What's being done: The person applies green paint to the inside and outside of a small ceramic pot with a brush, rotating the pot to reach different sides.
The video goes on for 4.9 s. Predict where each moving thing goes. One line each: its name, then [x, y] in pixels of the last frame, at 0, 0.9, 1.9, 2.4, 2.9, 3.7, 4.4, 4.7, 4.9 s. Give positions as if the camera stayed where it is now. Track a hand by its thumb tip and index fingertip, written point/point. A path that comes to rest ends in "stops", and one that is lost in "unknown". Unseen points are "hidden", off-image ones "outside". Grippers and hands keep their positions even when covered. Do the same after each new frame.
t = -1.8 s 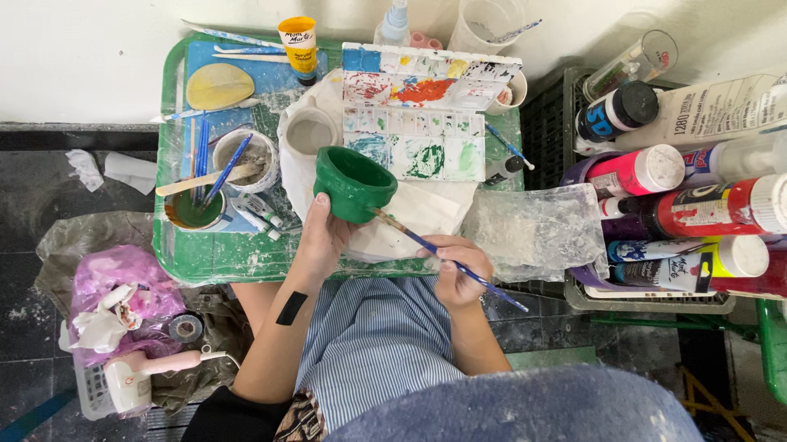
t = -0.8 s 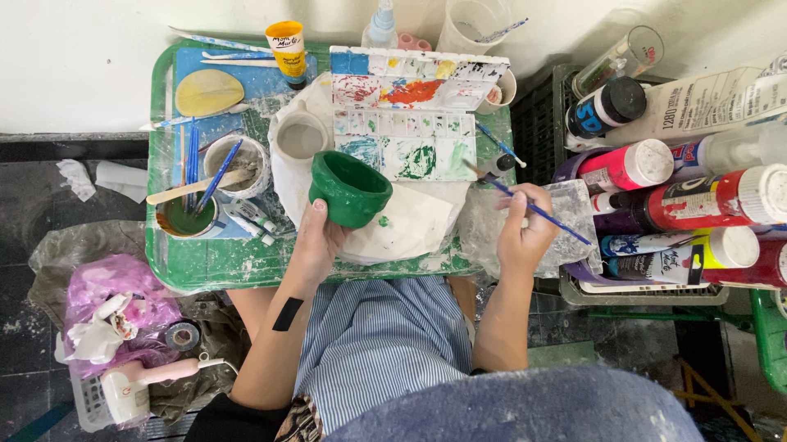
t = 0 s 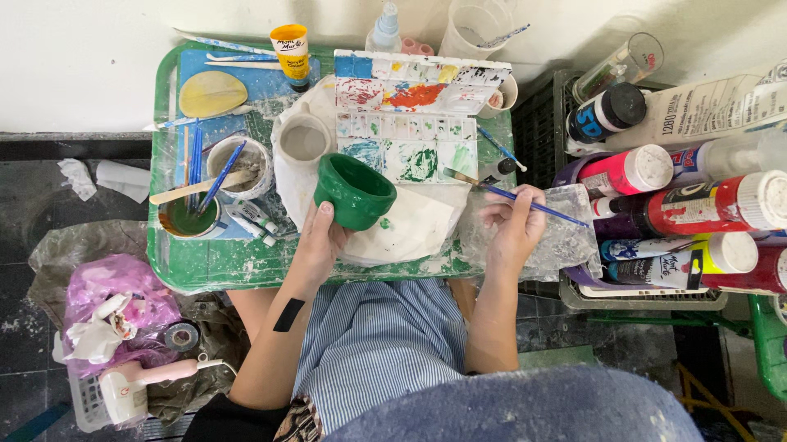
green ceramic pot: [354, 192] [355, 192] [368, 196] [367, 194] [375, 200] stops
blue-handled paintbrush: [515, 198] [475, 244] [456, 253] [486, 255] [477, 283] [483, 291] [475, 299] [471, 294] [462, 287]
left hand: [326, 201]/[339, 178] [326, 203]/[339, 178] [359, 221]/[349, 197] [361, 219]/[350, 194] [386, 236]/[348, 192] stops
right hand: [527, 191]/[516, 191] [473, 243]/[474, 237] [449, 252]/[450, 245] [478, 254]/[480, 248] [461, 269]/[465, 264] [455, 267]/[459, 263] [452, 277]/[455, 273] [455, 281]/[454, 274] [445, 272]/[443, 265]

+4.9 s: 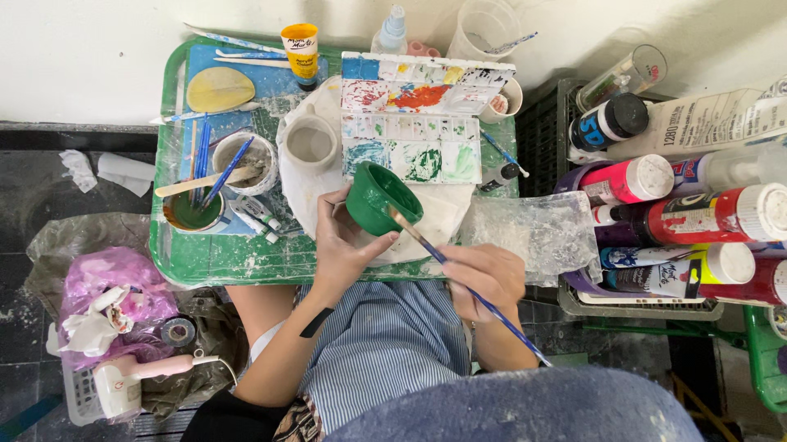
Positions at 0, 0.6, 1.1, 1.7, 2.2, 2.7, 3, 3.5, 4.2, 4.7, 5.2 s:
green ceramic pot: [382, 200] [374, 198] [358, 191] [349, 191] [352, 195] [347, 198] [347, 197] [344, 199] [341, 197] [354, 196] [364, 194]
blue-handled paintbrush: [469, 286] [496, 284] [478, 263] [468, 241] [463, 256] [440, 267] [472, 248] [451, 266] [445, 279] [455, 280] [474, 253]
left hand: [395, 237]/[355, 190] [375, 227]/[347, 189] [341, 207]/[342, 189] [311, 201]/[344, 188] [308, 200]/[357, 193] [300, 199]/[350, 192] [300, 196]/[356, 196] [297, 199]/[355, 195] [297, 199]/[359, 199] [319, 213]/[351, 202] [346, 216]/[345, 189]
right hand: [452, 272]/[451, 264] [487, 272]/[484, 267] [470, 256]/[467, 250] [464, 239]/[457, 234] [456, 249]/[447, 243] [433, 261]/[425, 255] [467, 247]/[458, 242] [440, 260]/[435, 254] [432, 266]/[433, 259] [448, 278]/[444, 268] [475, 250]/[467, 243]

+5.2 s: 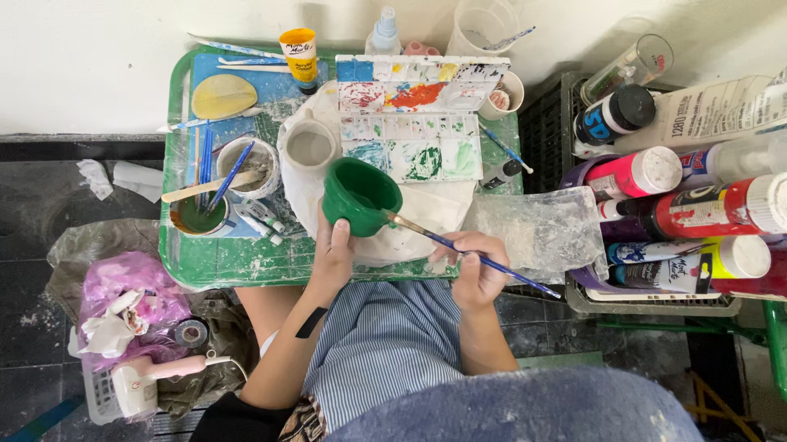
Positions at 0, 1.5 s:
green ceramic pot: [362, 196] [382, 213]
blue-handled paintbrush: [471, 254] [463, 277]
left hand: [343, 219]/[342, 192] [402, 252]/[351, 203]
right hand: [472, 251]/[464, 244] [432, 256]/[431, 243]

